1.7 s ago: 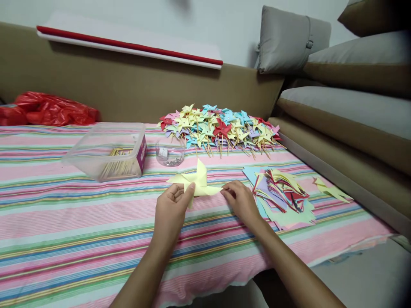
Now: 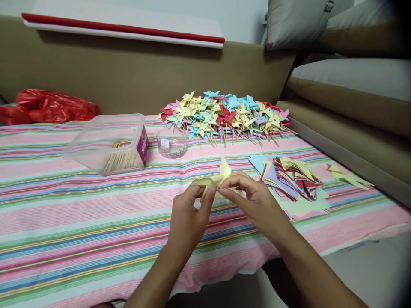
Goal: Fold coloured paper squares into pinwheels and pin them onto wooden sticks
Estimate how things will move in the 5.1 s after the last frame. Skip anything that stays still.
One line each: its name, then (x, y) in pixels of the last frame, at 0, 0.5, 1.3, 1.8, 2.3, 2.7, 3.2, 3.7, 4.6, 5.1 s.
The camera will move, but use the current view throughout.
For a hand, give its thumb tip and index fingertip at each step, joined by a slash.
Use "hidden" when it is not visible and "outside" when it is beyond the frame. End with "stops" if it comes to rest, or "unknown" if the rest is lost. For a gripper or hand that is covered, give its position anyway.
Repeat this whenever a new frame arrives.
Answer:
yellow paper pinwheel: (216, 178) (219, 178) (222, 183) (220, 172) (196, 154) (200, 152) (182, 159) (196, 151) (211, 142) (214, 141)
left hand: (216, 188)/(216, 196) (220, 189)/(220, 188) (216, 192)/(219, 189) (204, 181)/(200, 177) (182, 173)/(179, 153) (188, 161)/(189, 157) (172, 166)/(172, 165) (142, 148)/(143, 139) unknown
right hand: (222, 187)/(219, 190) (223, 186)/(227, 183) (220, 189)/(219, 186) (221, 173)/(220, 167) (198, 158)/(197, 148) (202, 153)/(199, 148) (182, 161)/(181, 157) (198, 150)/(196, 147) (217, 140)/(210, 140) (221, 140)/(215, 138)

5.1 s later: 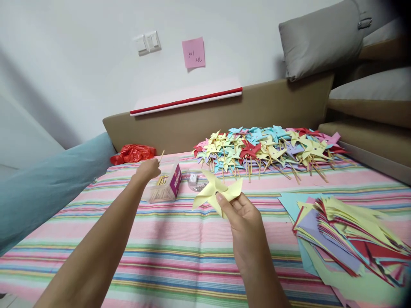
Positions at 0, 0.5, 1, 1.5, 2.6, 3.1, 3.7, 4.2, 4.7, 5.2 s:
yellow paper pinwheel: (216, 190) (229, 189) (225, 199) (197, 243) (187, 236) (183, 245) (182, 244) (208, 207) (211, 197) (190, 188)
wooden stick: (161, 158) (183, 197) (201, 204) (205, 218) (206, 216) (204, 223) (203, 228) (203, 222) (203, 216) (195, 217)
left hand: (168, 157)/(165, 159) (186, 212)/(193, 203) (198, 224)/(210, 230) (195, 234)/(205, 223) (191, 231)/(203, 220) (196, 231)/(202, 228) (183, 235)/(191, 224) (191, 226)/(199, 226) (199, 226)/(205, 218) (196, 211)/(206, 213)
right hand: (217, 193)/(220, 185) (230, 191)/(232, 189) (223, 199)/(219, 198) (204, 231)/(204, 230) (198, 228)/(195, 231) (196, 234)/(192, 236) (195, 235)/(193, 236) (206, 210)/(208, 204) (211, 199)/(214, 192) (211, 206)/(209, 221)

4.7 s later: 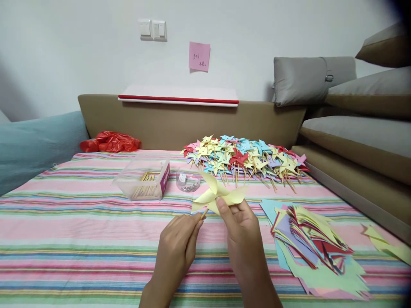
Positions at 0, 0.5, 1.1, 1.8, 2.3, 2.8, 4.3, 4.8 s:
yellow paper pinwheel: (216, 195) (189, 186) (219, 168) hidden hidden hidden hidden hidden
wooden stick: (204, 215) (192, 216) (226, 196) hidden hidden hidden hidden hidden
yellow pinwheel paper: hidden hidden hidden hidden (311, 225) (321, 208) (189, 238) (196, 234)
left hand: (198, 225)/(207, 216) (195, 209)/(202, 213) (203, 216)/(209, 217) (222, 237)/(215, 258) (230, 252)/(228, 265) (231, 250)/(226, 268) (187, 242)/(188, 242) (196, 248)/(199, 238)
right hand: (219, 197)/(218, 191) (212, 205)/(206, 220) (228, 204)/(223, 218) (278, 138)/(283, 136) (304, 222)/(307, 220) (323, 207)/(323, 203) (195, 267)/(193, 258) (204, 249)/(206, 250)

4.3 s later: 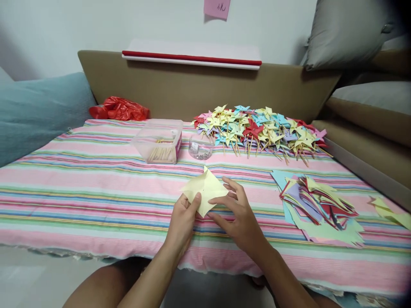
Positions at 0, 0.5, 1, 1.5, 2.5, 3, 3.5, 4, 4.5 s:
yellow pinwheel paper: (205, 190) (211, 187) (212, 188) (214, 190) (225, 199) (227, 191) (214, 192) (205, 190) (214, 191)
left hand: (205, 191)/(204, 193) (213, 196)/(214, 191) (215, 197)/(215, 196) (217, 198)/(214, 201) (229, 217)/(226, 195) (226, 204)/(221, 200) (213, 194)/(212, 198) (206, 192)/(203, 198) (216, 196)/(212, 203)
right hand: (211, 211)/(209, 205) (220, 199)/(220, 201) (218, 201)/(219, 203) (217, 201)/(219, 204) (230, 198)/(221, 196) (227, 193)/(224, 186) (226, 195)/(226, 184) (215, 210)/(211, 210) (221, 200)/(221, 201)

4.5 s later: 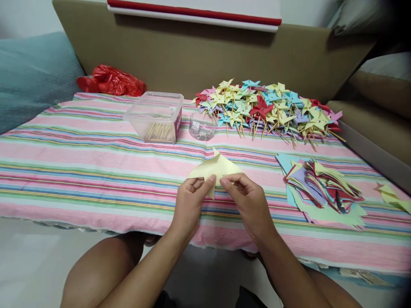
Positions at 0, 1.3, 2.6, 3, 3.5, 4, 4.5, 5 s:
yellow pinwheel paper: (215, 170) (216, 171) (226, 183) (235, 168) (219, 173) (208, 171) (216, 171) (219, 173)
left hand: (216, 175)/(212, 182) (218, 177)/(213, 185) (224, 185)/(219, 194) (230, 186)/(223, 175) (215, 173)/(216, 175) (207, 169)/(209, 177) (217, 175)/(217, 183) (220, 177)/(220, 179)
right hand: (222, 180)/(222, 181) (222, 180)/(221, 185) (227, 185)/(222, 180) (235, 170)/(232, 166) (223, 175)/(221, 172) (217, 189)/(214, 187) (223, 180)/(223, 182) (221, 178)/(226, 182)

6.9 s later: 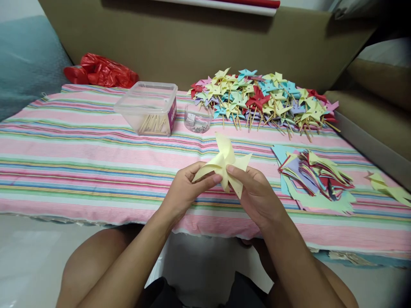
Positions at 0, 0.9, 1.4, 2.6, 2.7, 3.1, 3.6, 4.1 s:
yellow pinwheel paper: (224, 166) (224, 161) (223, 160) (224, 161) (223, 161) (219, 163) (209, 164) (202, 161)
left hand: (222, 176)/(221, 171) (217, 167)/(218, 167) (219, 169)/(218, 168) (222, 176)/(223, 173) (221, 175)/(222, 174) (216, 169)/(216, 169) (207, 163)/(207, 172) (203, 162)/(200, 173)
right hand: (229, 165)/(224, 171) (227, 162)/(222, 164) (225, 162)/(222, 162) (227, 164)/(225, 162) (227, 164)/(225, 162) (221, 166)/(221, 164) (223, 167)/(222, 164) (212, 174)/(210, 176)

